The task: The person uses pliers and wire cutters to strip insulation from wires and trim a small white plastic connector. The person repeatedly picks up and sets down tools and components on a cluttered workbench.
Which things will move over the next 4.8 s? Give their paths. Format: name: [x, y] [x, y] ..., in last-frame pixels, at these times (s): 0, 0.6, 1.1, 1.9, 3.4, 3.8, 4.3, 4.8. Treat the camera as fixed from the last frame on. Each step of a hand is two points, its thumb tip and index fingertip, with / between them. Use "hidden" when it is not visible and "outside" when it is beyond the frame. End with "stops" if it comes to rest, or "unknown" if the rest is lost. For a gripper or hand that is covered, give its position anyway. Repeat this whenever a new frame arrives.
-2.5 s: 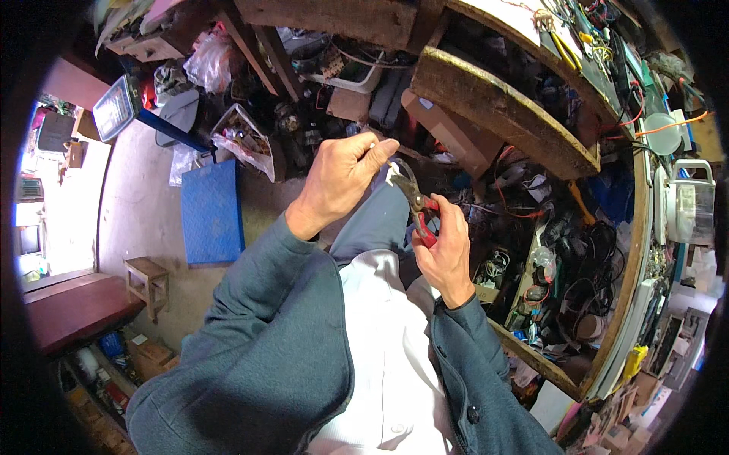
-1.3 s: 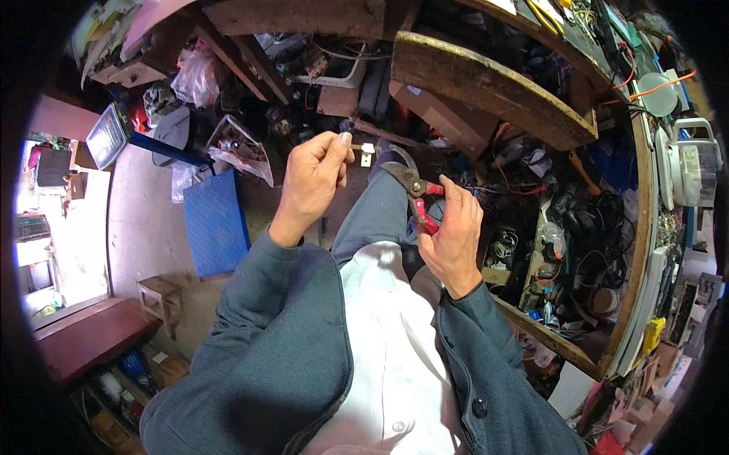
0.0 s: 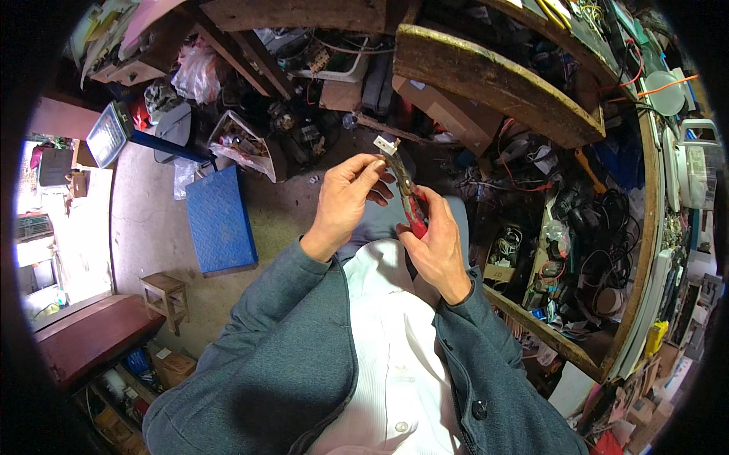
red-handled cutting shears: [408, 191] [407, 200] [406, 200] [397, 198] [399, 212] [420, 199] [402, 202] [401, 202]
small metal strip with white plastic connectors: [386, 150] [388, 161] [387, 168] [377, 170] [384, 185] [411, 170] [395, 180] [392, 181]
left hand: [378, 165]/[390, 165] [386, 177]/[395, 177] [387, 185]/[389, 192] [370, 170]/[379, 167] [376, 183]/[381, 183] [412, 227]/[409, 207] [425, 229]/[417, 228] [424, 227]/[417, 229]
right hand: [406, 229]/[423, 189] [395, 235]/[408, 199] [395, 241]/[399, 210] [408, 238]/[421, 194] [407, 241]/[410, 223] [402, 230]/[403, 217] [396, 227]/[389, 220] unknown

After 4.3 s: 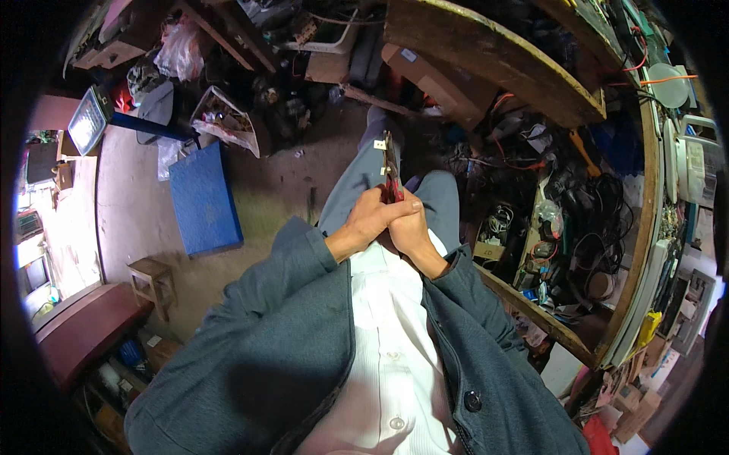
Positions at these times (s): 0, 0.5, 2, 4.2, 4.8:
small metal strip with white plastic connectors: [383, 152] [380, 153] [370, 155] stops
left hand: [415, 203]/[405, 203] [414, 202]/[406, 204] [358, 144]/[371, 160] [364, 160]/[365, 161] [366, 167]/[365, 169]

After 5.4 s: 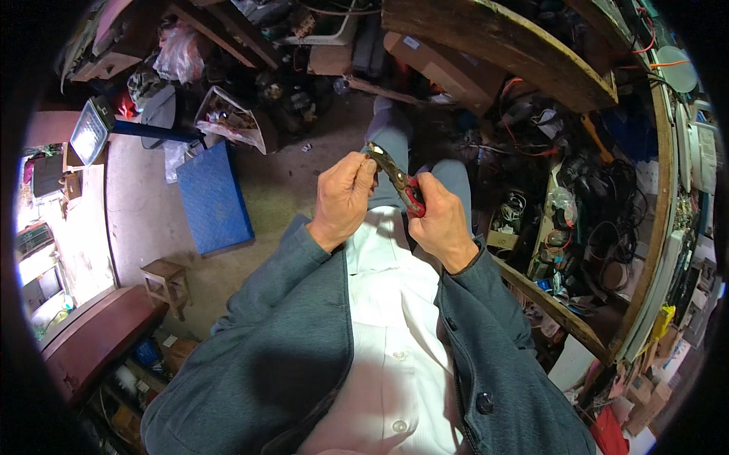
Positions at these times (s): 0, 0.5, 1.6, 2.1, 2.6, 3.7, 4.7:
red-handled cutting shears: [401, 182] [397, 183] [404, 173] [396, 172] [393, 177] [399, 168] [386, 173]
small metal strip with white plastic connectors: [372, 156] [365, 156] [359, 152] [349, 143] [357, 153] [351, 147] [346, 139]
left hand: [374, 164]/[374, 172] [363, 160]/[367, 162] [349, 161]/[359, 154] [339, 147]/[351, 153] [343, 152]/[357, 165] [339, 151]/[354, 146] [347, 152]/[349, 147]
right hand: [419, 206]/[419, 190] [410, 213]/[408, 189] [411, 209]/[413, 174] [421, 204]/[428, 161] [413, 211]/[417, 169] [425, 200]/[434, 158] [418, 206]/[424, 154]

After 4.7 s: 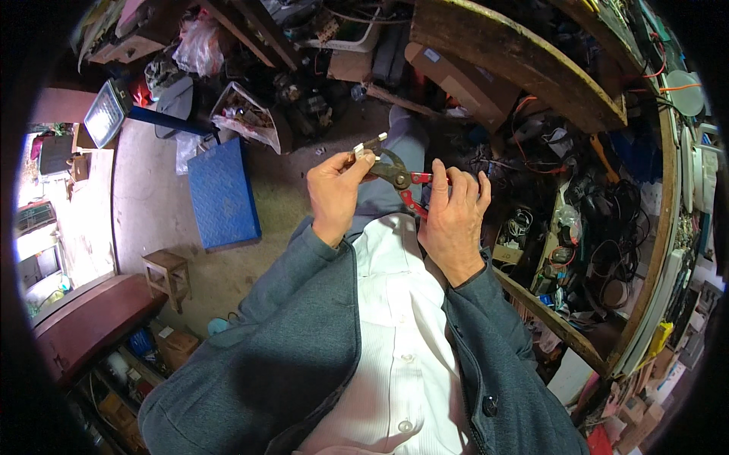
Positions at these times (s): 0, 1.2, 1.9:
red-handled cutting shears: [403, 180] [404, 181] [602, 66]
small metal strip with white plastic connectors: [367, 144] [368, 157] [352, 151]
left hand: [366, 157]/[368, 152] [371, 166]/[369, 160] [358, 161]/[354, 168]
right hand: [431, 215]/[441, 164] [427, 217]/[435, 165] [587, 92]/[608, 73]

